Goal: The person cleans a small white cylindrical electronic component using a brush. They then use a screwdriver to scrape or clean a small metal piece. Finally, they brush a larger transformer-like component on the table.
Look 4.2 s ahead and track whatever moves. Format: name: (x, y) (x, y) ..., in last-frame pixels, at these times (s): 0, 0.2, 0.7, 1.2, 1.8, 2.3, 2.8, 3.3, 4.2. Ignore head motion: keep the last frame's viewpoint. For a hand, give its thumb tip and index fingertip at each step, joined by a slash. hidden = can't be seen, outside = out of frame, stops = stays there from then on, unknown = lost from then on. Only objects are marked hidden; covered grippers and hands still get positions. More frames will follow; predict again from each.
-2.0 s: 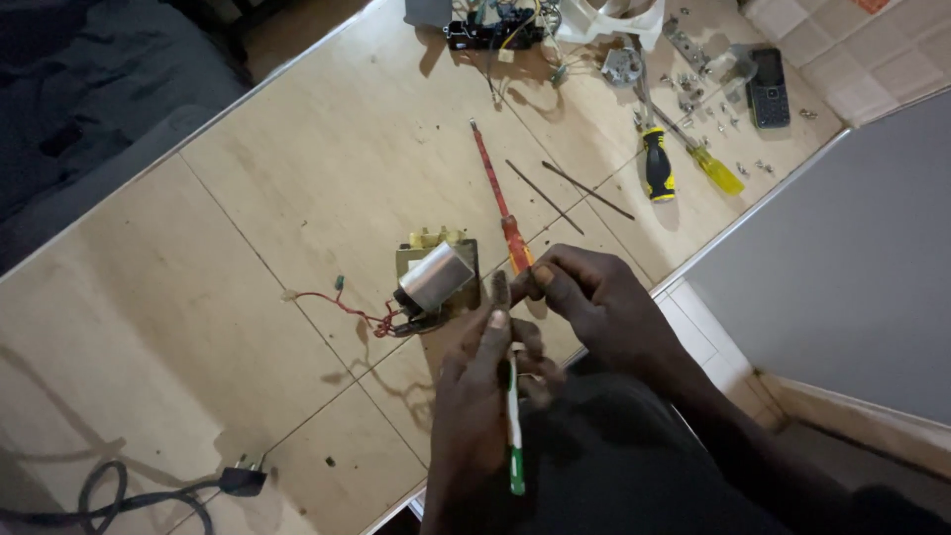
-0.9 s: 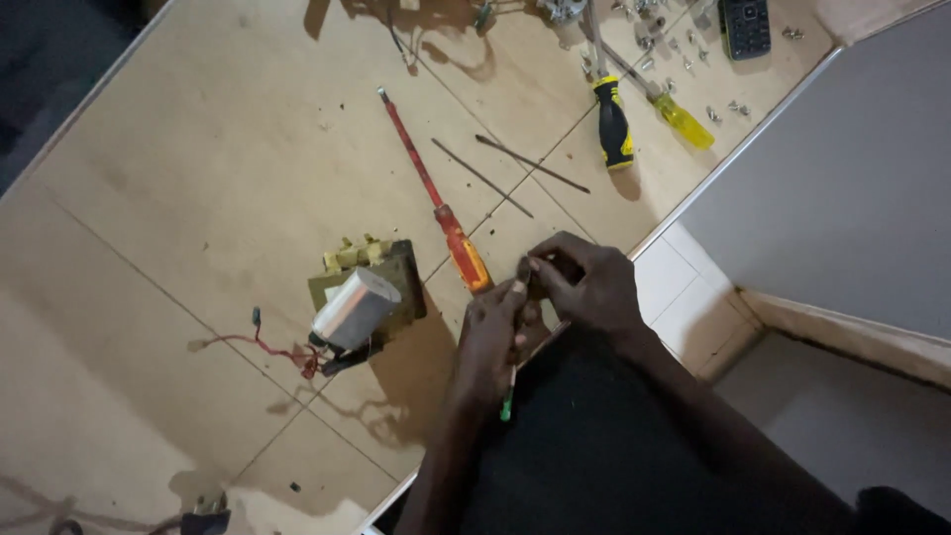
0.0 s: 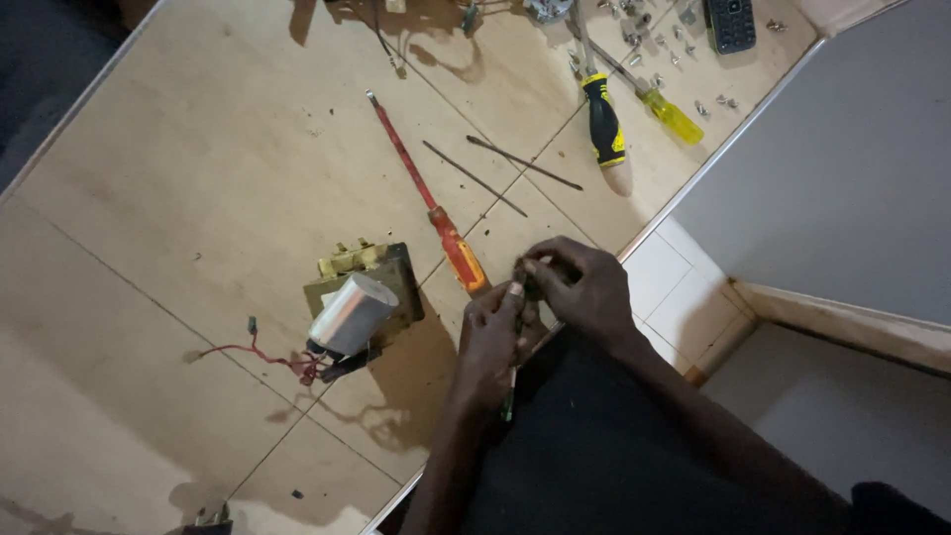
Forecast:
left hand: (523, 279)/(530, 281) (522, 284)/(525, 284) (517, 284)/(523, 284) (517, 287)/(537, 293) (513, 287)/(527, 291) (516, 296)/(531, 302) (517, 293)/(533, 292) (513, 289)/(515, 290) (521, 298)/(523, 286)

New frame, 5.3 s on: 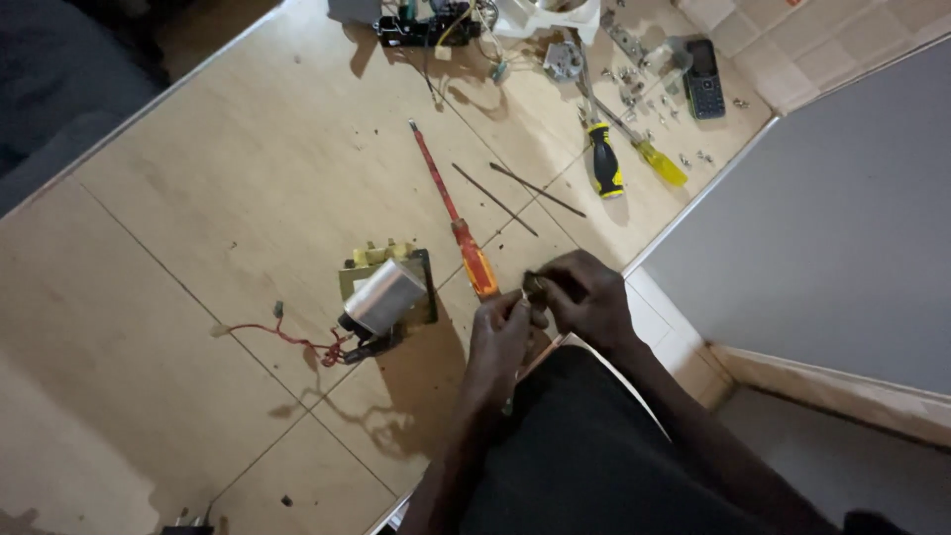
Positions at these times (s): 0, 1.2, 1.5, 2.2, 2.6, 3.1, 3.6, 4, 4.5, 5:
green and white toothbrush: (519, 348) (514, 344) (515, 343) (516, 347) (510, 348) (514, 336) (515, 324) (507, 332) (500, 335) (500, 337)
flat metal blade: hidden (556, 259) (535, 293) (540, 296) (536, 301) (551, 290) (549, 293) (545, 295) (537, 294) (543, 280)
left hand: (524, 301)/(528, 296) (517, 300)/(521, 291) (516, 298)/(522, 289) (527, 305)/(530, 301) (520, 308)/(534, 325) (524, 298)/(532, 306) (535, 286)/(528, 290) (533, 288)/(520, 293) (526, 288)/(514, 292) (524, 293)/(519, 302)
right hand: (536, 278)/(540, 268) (552, 264)/(554, 255) (539, 311)/(532, 300) (549, 308)/(546, 300) (539, 314)/(543, 310) (566, 306)/(555, 292) (559, 303)/(556, 297) (557, 303)/(550, 297) (553, 304)/(541, 293) (547, 285)/(546, 284)

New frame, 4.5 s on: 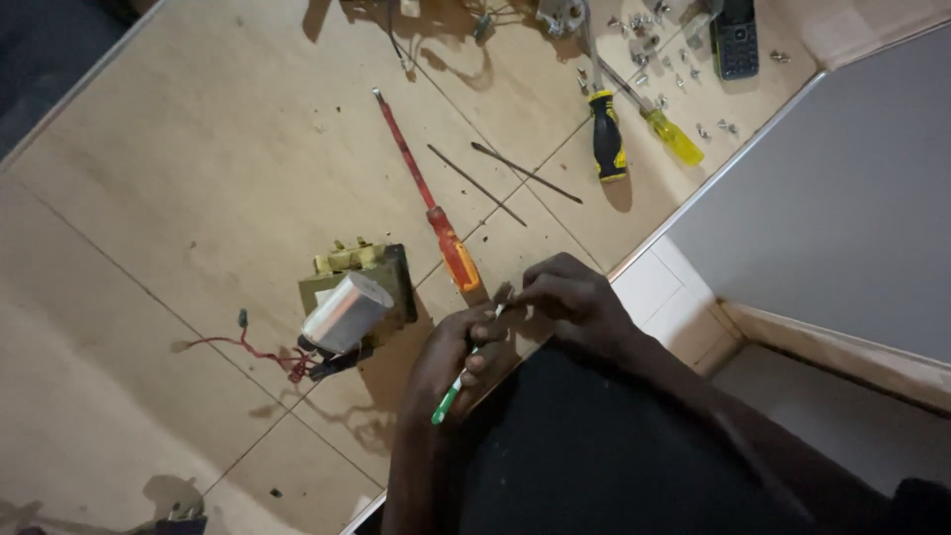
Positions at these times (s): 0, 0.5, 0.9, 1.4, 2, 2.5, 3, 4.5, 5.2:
green and white toothbrush: (471, 357) (472, 358) (486, 368) (495, 370) (509, 371) (515, 369) (513, 367) stops
flat metal blade: (519, 300) (526, 283) (531, 293) (532, 286) (536, 290) (538, 286) (539, 297) stops
left hand: (502, 303)/(487, 309) (500, 307)/(494, 319) (496, 312)/(505, 300) (505, 326)/(508, 315) (515, 325)/(518, 305) (516, 329)/(518, 310) (515, 321)/(516, 305) (513, 323)/(517, 303) (514, 315)/(518, 297)
right hand: (536, 311)/(522, 300) (531, 289)/(530, 288) (531, 304)/(534, 295) (529, 303)/(534, 289) (542, 304)/(540, 292) (539, 292)/(545, 289) (542, 302)/(545, 300) (543, 289)/(545, 298) (534, 300)/(540, 303)

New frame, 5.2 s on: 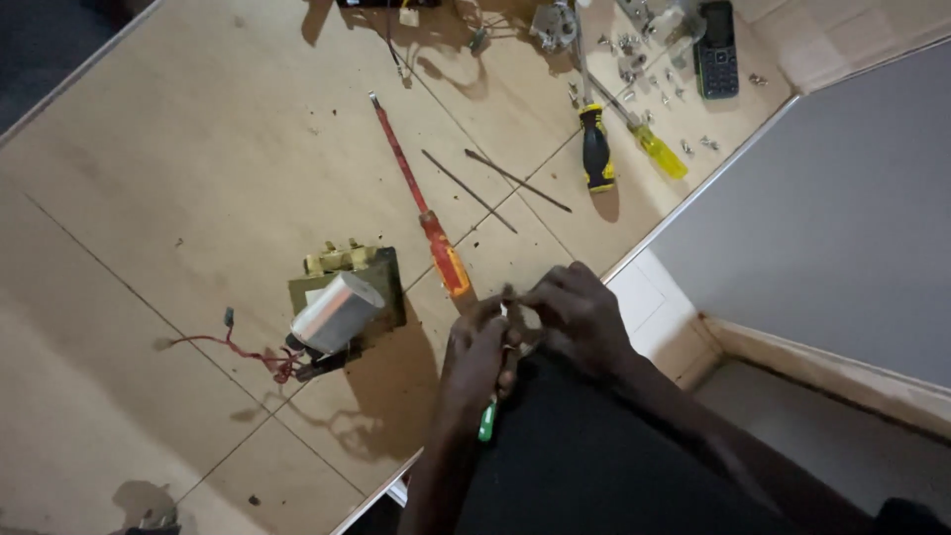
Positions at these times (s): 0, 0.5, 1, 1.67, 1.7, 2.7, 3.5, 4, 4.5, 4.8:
green and white toothbrush: (498, 364) (502, 366) (496, 365) (495, 363) (493, 367) (490, 367) (489, 368) (490, 369) (492, 363) (472, 393)
left hand: (503, 316)/(507, 300) (501, 324)/(510, 303) (506, 321)/(507, 303) (497, 320)/(504, 303) (494, 319)/(501, 301) (498, 322)/(502, 304) (495, 324)/(500, 307) (498, 327)/(504, 310) (501, 327)/(503, 308) (475, 352)/(498, 343)
right hand: (523, 302)/(529, 304) (533, 318)/(532, 316) (524, 299)/(526, 304) (521, 308)/(523, 305) (522, 301)/(524, 298) (519, 294)/(529, 297) (530, 292)/(529, 282) (531, 295)/(528, 284) (522, 281)/(528, 274) (515, 272)/(532, 267)

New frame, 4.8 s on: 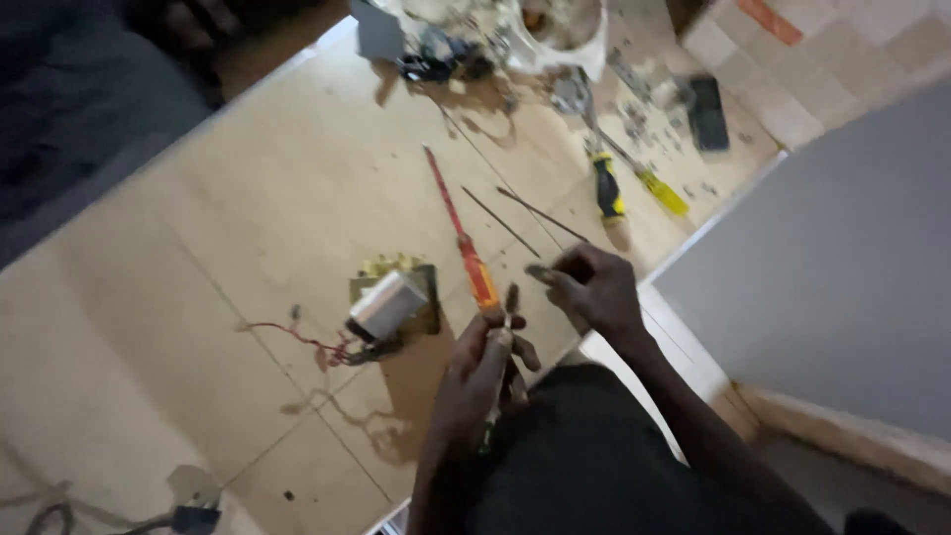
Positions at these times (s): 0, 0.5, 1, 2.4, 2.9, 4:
green and white toothbrush: (501, 367) (418, 399) (434, 403) (535, 279) (462, 306) (372, 427)
silver-white cylindrical capacitor: (385, 306) (385, 306) (385, 306) (391, 304) (381, 327) (334, 418)
left hand: (505, 330)/(524, 327) (409, 367)/(439, 363) (432, 378)/(456, 379) (386, 336)/(346, 295) (355, 365)/(336, 353) (279, 459)/(273, 425)
right hand: (539, 279)/(553, 275) (574, 251)/(569, 244) (555, 290)/(553, 283) (541, 272)/(527, 312) (459, 319)/(450, 327) (399, 435)/(357, 419)

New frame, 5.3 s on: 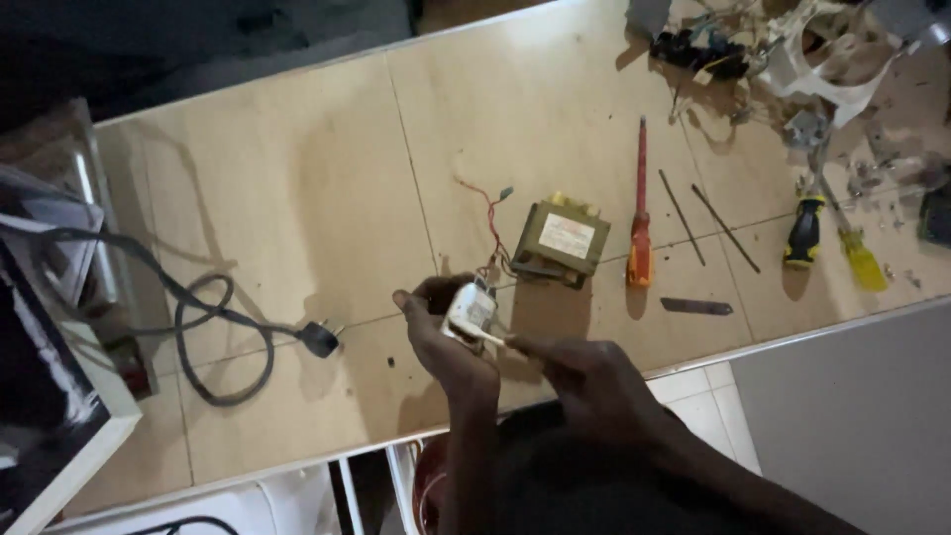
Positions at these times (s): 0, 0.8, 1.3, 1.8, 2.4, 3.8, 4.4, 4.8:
green and white toothbrush: (517, 346) (534, 348) (558, 337) (506, 334) (549, 348) (568, 342) (648, 310) (649, 300)
silver-white cylindrical capacitor: (471, 314) (475, 313) (457, 315) (465, 307) (454, 307) (463, 325) (464, 330) (466, 334)
left hand: (400, 296)/(449, 283) (401, 295)/(460, 268) (382, 304)/(445, 287) (389, 292)/(450, 298) (383, 293)/(443, 293) (443, 292)/(456, 302) (523, 273)/(522, 260) (512, 260)/(516, 252)
right hand: (548, 370)/(511, 333) (552, 348)/(530, 344) (576, 343)/(545, 324) (532, 356)/(516, 356) (576, 364)/(546, 347) (594, 355)/(569, 341) (667, 324)/(649, 302) (664, 315)/(656, 301)

